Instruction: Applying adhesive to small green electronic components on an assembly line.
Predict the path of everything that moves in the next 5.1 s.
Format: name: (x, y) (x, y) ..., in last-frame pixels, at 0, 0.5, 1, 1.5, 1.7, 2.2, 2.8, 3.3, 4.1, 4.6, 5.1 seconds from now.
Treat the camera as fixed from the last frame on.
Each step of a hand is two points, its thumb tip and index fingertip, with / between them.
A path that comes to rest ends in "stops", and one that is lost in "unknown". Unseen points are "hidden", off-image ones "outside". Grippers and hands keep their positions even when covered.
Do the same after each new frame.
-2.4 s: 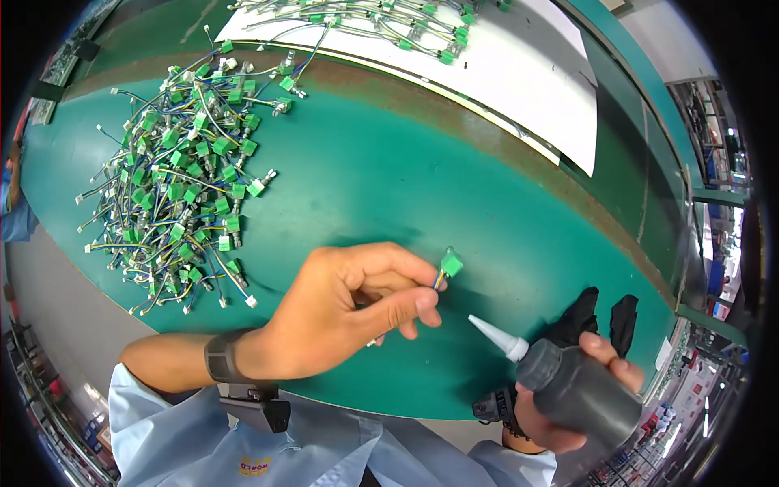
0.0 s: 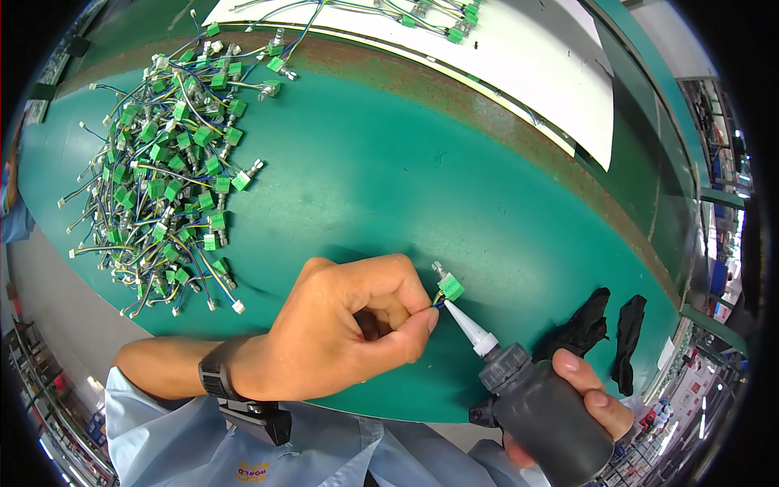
dark glue bottle with white nozzle: (539, 410) (543, 410) (542, 409) (543, 410) (543, 411) (548, 410) (563, 414) (549, 409) (560, 411) (573, 411) (564, 420)
green potentiometer with wires: (449, 287) (450, 287) (449, 287) (449, 288) (449, 288) (452, 286) (455, 266) (458, 272) (459, 274) (433, 233) (421, 221)
right hand: (595, 382)/(524, 398) (602, 389)/(539, 372) (605, 391)/(539, 386) (621, 381)/(569, 337) (619, 395)/(586, 331) (599, 435)/(616, 341) (526, 465)/(615, 386) (538, 466)/(609, 406) (527, 436)/(579, 382) (547, 482)/(638, 396) (534, 471)/(627, 416)

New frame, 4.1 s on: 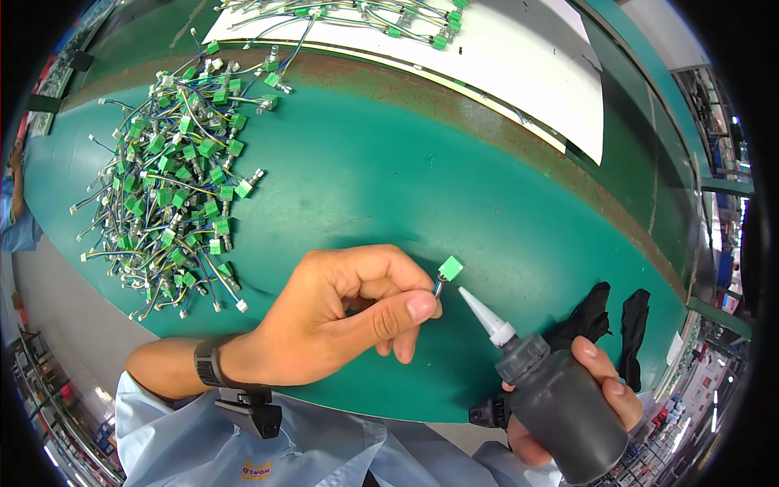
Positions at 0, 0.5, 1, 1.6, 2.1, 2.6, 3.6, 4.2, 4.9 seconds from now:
dark glue bottle with white nozzle: (560, 405) (573, 405) (563, 414) (548, 420) (544, 414) (538, 413) (537, 414) (545, 411) (549, 409)
green potentiometer with wires: (449, 269) (423, 230) (411, 220) (447, 266) (445, 283) stops
left hand: (426, 301)/(426, 312) (407, 263)/(402, 279) (396, 258)/(389, 291) (423, 306)/(423, 317) (420, 320)/(421, 320) (422, 323)/(413, 327) (421, 324)/(412, 328) (413, 322)/(423, 321) (420, 321)/(424, 325)
right hand: (528, 432)/(578, 375) (548, 479)/(641, 387) (535, 468)/(629, 408) (570, 397)/(543, 373) (538, 427)/(548, 378) (493, 434)/(534, 387) (497, 441)/(568, 390) (499, 443)/(538, 387) (475, 442)/(514, 358)

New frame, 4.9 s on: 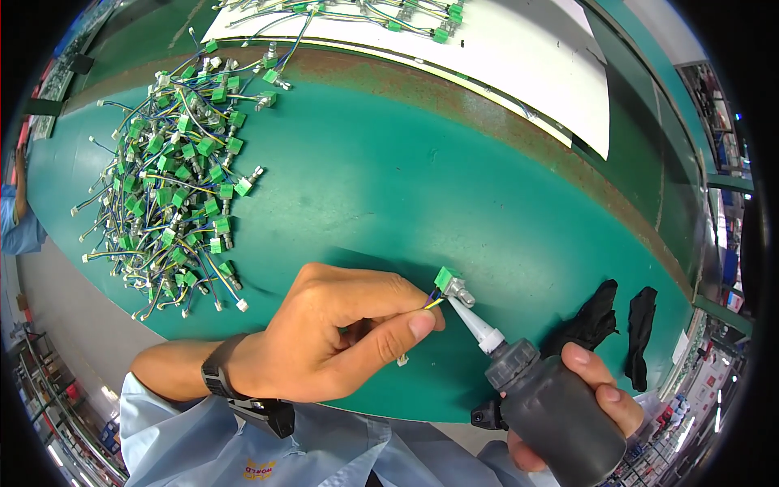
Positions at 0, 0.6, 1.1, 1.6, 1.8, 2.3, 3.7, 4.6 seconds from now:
dark glue bottle with white nozzle: (553, 409) (597, 309) (607, 261) (610, 271) (612, 275) (601, 275) (601, 275) (589, 261)
green potentiometer with wires: (444, 280) (423, 256) (428, 266) outside outside outside outside hidden
left hand: (421, 320)/(426, 324) (416, 316)/(414, 312) (384, 284)/(397, 275) outside outside outside outside (176, 221)/(176, 214)
right hand: (477, 442)/(518, 357) (635, 338)/(621, 265) (643, 272)/(619, 242) (647, 273)/(611, 250) (643, 277)/(606, 260) (635, 276)/(598, 260) (634, 274)/(602, 257) (631, 266)/(614, 238)

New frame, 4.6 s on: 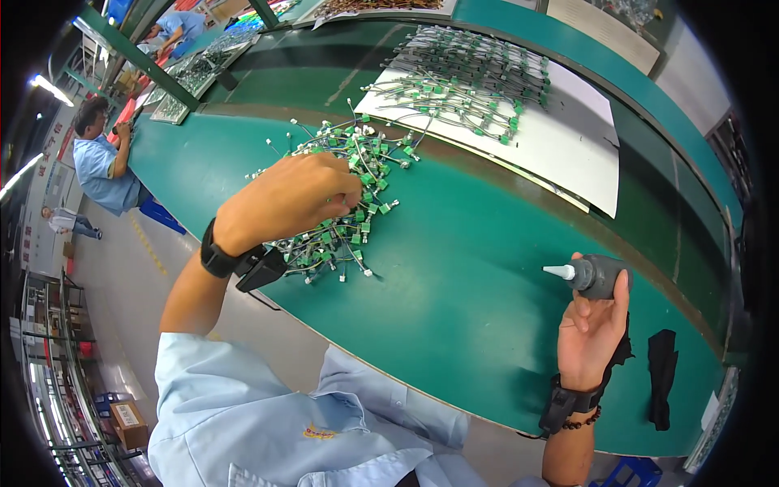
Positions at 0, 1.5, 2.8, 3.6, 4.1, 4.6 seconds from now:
dark glue bottle with white nozzle: (594, 276) (621, 316) (578, 383) (577, 387) (581, 387) (582, 377)
green potentiometer with wires: hidden (507, 271) hidden (506, 288) stops
left hand: (347, 208)/(348, 204) (504, 281)/(509, 269) unknown
right hand: (625, 276)/(610, 258) (654, 341)/(638, 282) (567, 393)/(567, 370) (563, 389)/(572, 369) (572, 398)/(569, 374) (563, 389)/(570, 361)

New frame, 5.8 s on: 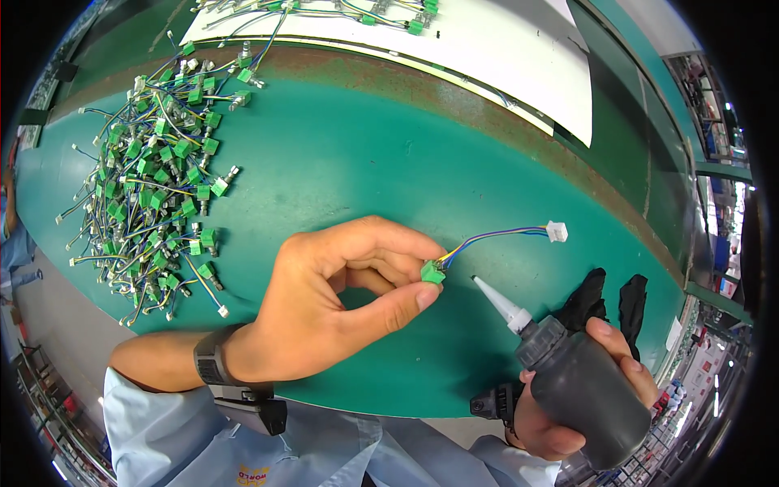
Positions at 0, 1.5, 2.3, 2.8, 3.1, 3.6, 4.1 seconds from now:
dark glue bottle with white nozzle: (579, 387) (555, 418) (542, 403) (540, 406) (539, 406) (544, 408) (547, 412)
left hand: (422, 301)/(430, 254) (419, 259)/(434, 260) (423, 272)/(443, 283) stops
right hand: (564, 473)/(638, 359) (517, 454)/(559, 392) (605, 379)/(538, 364) (602, 392)/(529, 379) (600, 393)/(531, 381) (603, 396)/(540, 385) (510, 435)/(549, 299)

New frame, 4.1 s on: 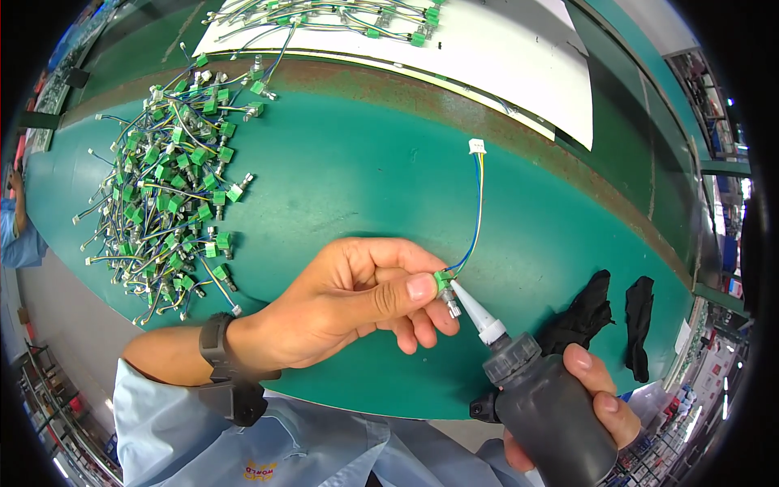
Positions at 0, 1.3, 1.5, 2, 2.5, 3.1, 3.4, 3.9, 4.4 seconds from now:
dark glue bottle with white nozzle: (548, 407) (551, 406) (551, 407) (553, 404) (584, 401) (585, 402) (586, 403) (642, 367) (654, 308)
green potentiometer with wires: (442, 280) (440, 280) (441, 280) (440, 283) (433, 276) (433, 272) (434, 269) (428, 276) (412, 259)
left hand: (426, 275)/(446, 286) (422, 271)/(443, 292) (421, 272)/(441, 290) (419, 273)/(442, 289) (414, 264)/(437, 292) (420, 261)/(439, 291) (418, 260)/(439, 285) (422, 295)/(422, 270) (395, 254)/(419, 242)
right hand: (511, 430)/(548, 296) (491, 435)/(582, 407) (519, 419)/(536, 384) (516, 451)/(578, 371) (548, 456)/(641, 401) (541, 465)/(641, 396) (549, 470)/(649, 388) (634, 433)/(677, 330) (675, 353)/(656, 269)

